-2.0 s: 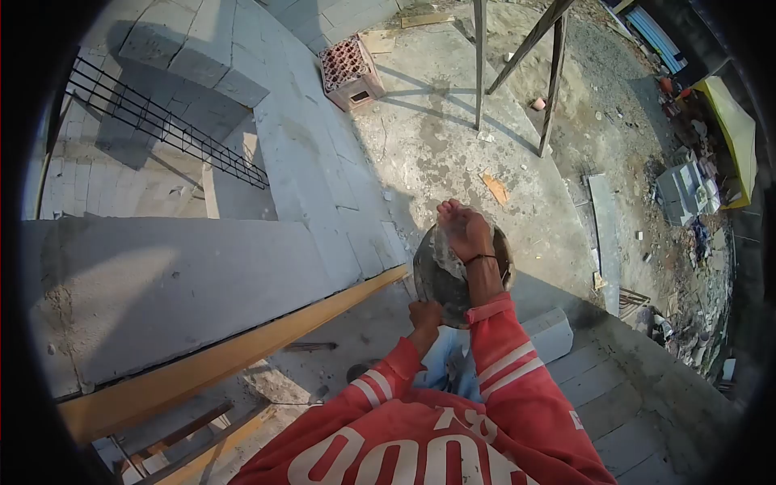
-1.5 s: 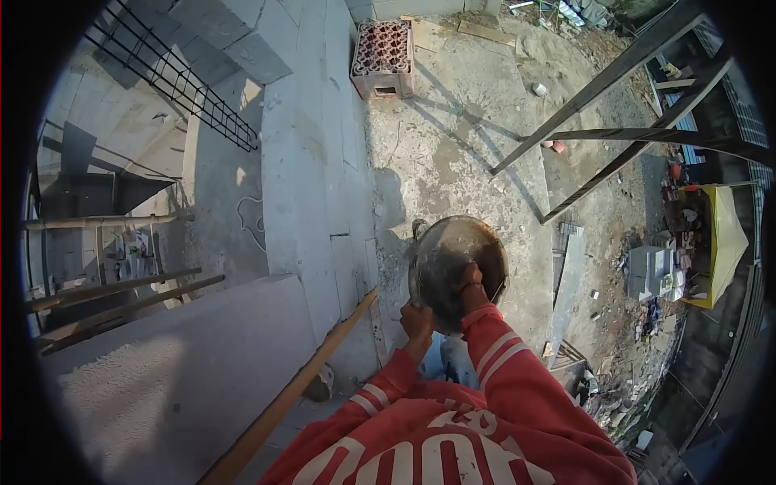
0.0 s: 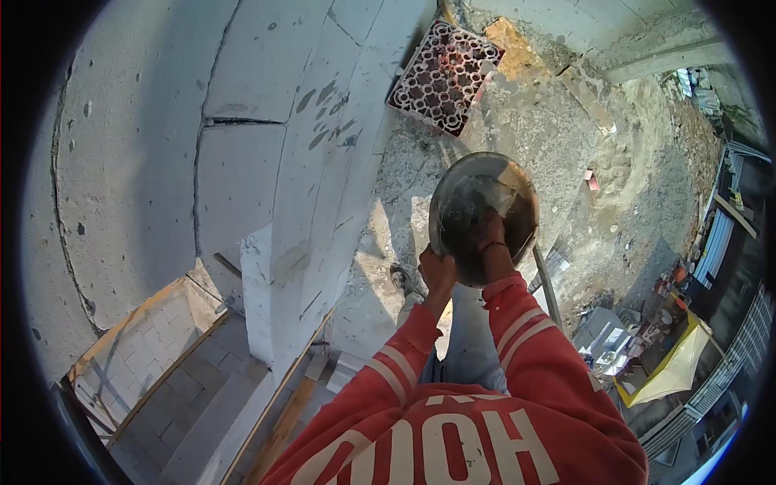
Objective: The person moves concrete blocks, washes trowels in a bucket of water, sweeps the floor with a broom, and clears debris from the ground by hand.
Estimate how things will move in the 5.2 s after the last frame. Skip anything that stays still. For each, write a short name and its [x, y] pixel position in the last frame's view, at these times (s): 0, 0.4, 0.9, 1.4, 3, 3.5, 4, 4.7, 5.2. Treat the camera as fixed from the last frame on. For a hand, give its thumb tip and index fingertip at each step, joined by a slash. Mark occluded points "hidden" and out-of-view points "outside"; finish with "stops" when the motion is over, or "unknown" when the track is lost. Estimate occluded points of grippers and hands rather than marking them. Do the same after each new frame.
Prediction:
cement-stained water bucket: [484, 218] [445, 234] [360, 337] [371, 380] [418, 426] [428, 425] [426, 415] [438, 403] [441, 409]
left hand: [446, 257]/[444, 246] [419, 280]/[415, 267] [348, 365]/[347, 356] [362, 407]/[360, 399] [431, 443]/[432, 440] [440, 444]/[441, 442] [431, 432]/[427, 432] [438, 425]/[433, 422] [439, 431]/[433, 427]
right hand: [493, 206]/[484, 203] [460, 225]/[453, 221] [401, 308]/[399, 304] [381, 351]/[379, 349] [392, 429]/[395, 435] [425, 420]/[426, 417] [450, 384]/[449, 379] [439, 404]/[441, 410] [444, 393]/[446, 388]

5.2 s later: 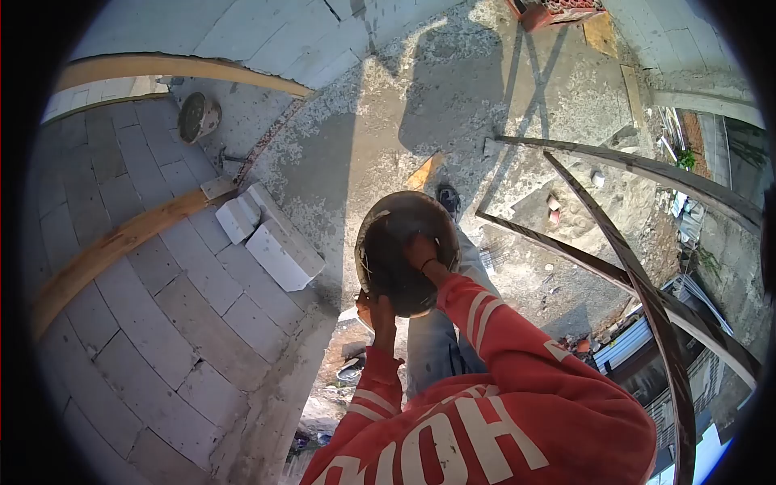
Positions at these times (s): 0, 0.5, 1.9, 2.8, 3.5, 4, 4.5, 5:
cement-stained water bucket: [406, 252] [427, 239] [374, 283] [268, 157] [180, 98] [202, 5] outside outside
left hand: [383, 297]/[374, 287] [400, 281]/[390, 272] [381, 326]/[380, 324] [236, 267]/[241, 266] [193, 258]/[200, 257] [142, 170]/[151, 172] [135, 131]/[142, 130] [108, 77]/[113, 76]
right hand: [406, 242]/[410, 238] [511, 170]/[512, 169] [354, 273]/[358, 272] [275, 152]/[288, 145] [190, 95]/[195, 85] [205, 9]/[213, 10] outside outside

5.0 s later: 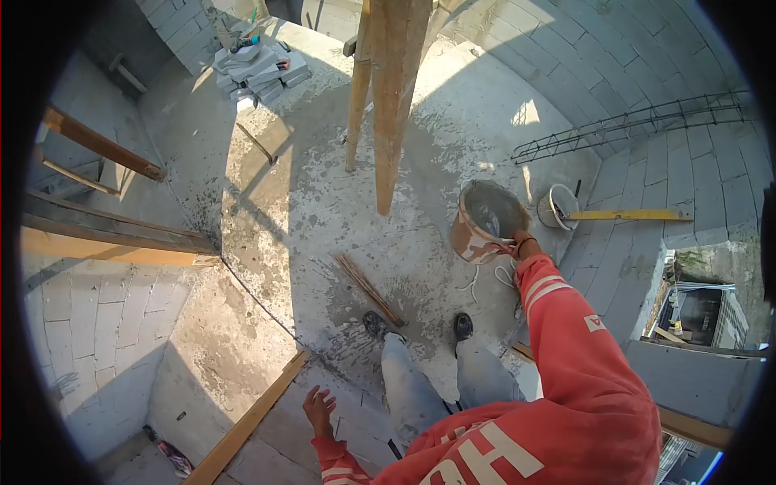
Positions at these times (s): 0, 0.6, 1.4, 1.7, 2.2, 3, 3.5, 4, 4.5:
cement-stained water bucket: [489, 222] [445, 226] [493, 146] [447, 219] [499, 162] [454, 285] [355, 241] [356, 224] [231, 313]
left hand: [322, 392]/[319, 384] [413, 37]/[366, 26] [394, 38]/[372, 39] [387, 42]/[365, 44] [391, 42]/[370, 43] [447, 319]/[423, 320] [429, 479]/[421, 481] unknown
right hand: [509, 236]/[500, 248] [480, 230]/[484, 231] [515, 155]/[527, 155] [484, 211]/[489, 217] [520, 170]/[517, 174] [476, 262]/[472, 239] [378, 232]/[368, 201] [334, 213]/[328, 197] [205, 304]/[193, 303]

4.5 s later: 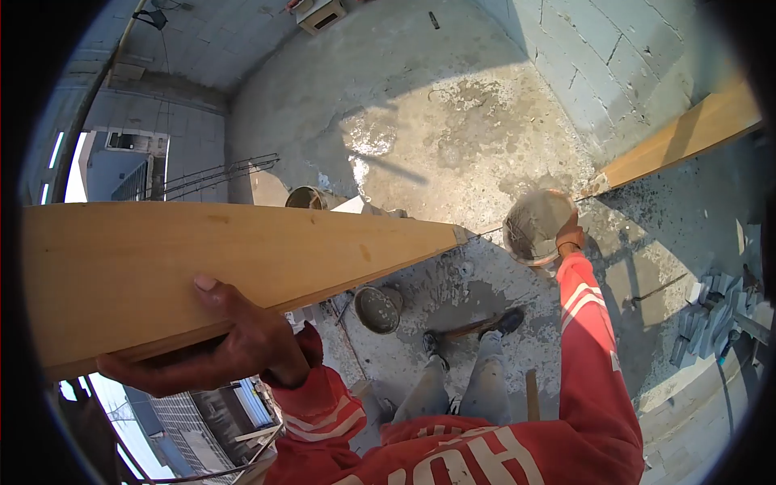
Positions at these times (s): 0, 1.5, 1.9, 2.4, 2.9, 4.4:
cement-stained water bucket: [540, 227] [523, 318] [516, 370] [519, 351] stops
brown stick broom: [470, 327] [470, 327] [470, 327] [479, 327] [470, 348] [409, 322]
left hand: [198, 266]/[101, 342] [219, 276]/[166, 394] [388, 341]/[388, 335] [442, 344]/[444, 333] [442, 372]/[439, 363] [300, 434]/[302, 430]
right hand: [566, 229]/[575, 208] [529, 343]/[555, 337] [510, 389]/[519, 395] [503, 373]/[506, 373] [448, 385]/[456, 384] [341, 345]/[341, 349]

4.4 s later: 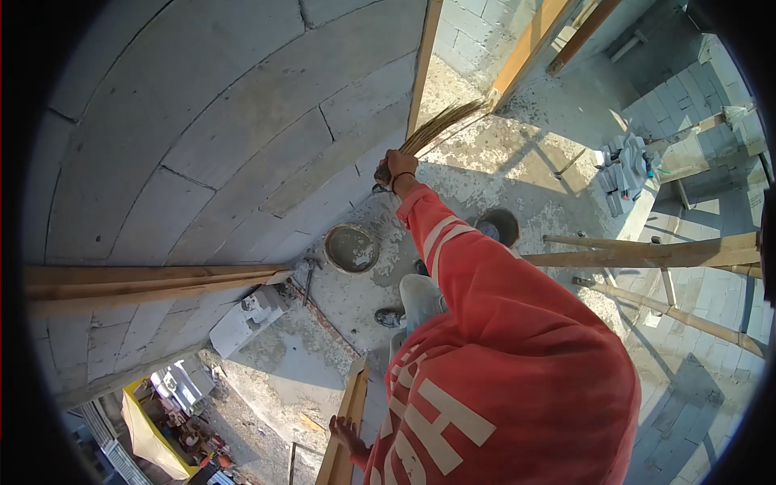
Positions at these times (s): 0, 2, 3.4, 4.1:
brown stick broom: [430, 131] hidden outside outside
left hand: [337, 414]/[334, 412] [314, 443]/[322, 438] outside outside
right hand: [386, 155]/[388, 158] [224, 390]/[222, 389] outside outside

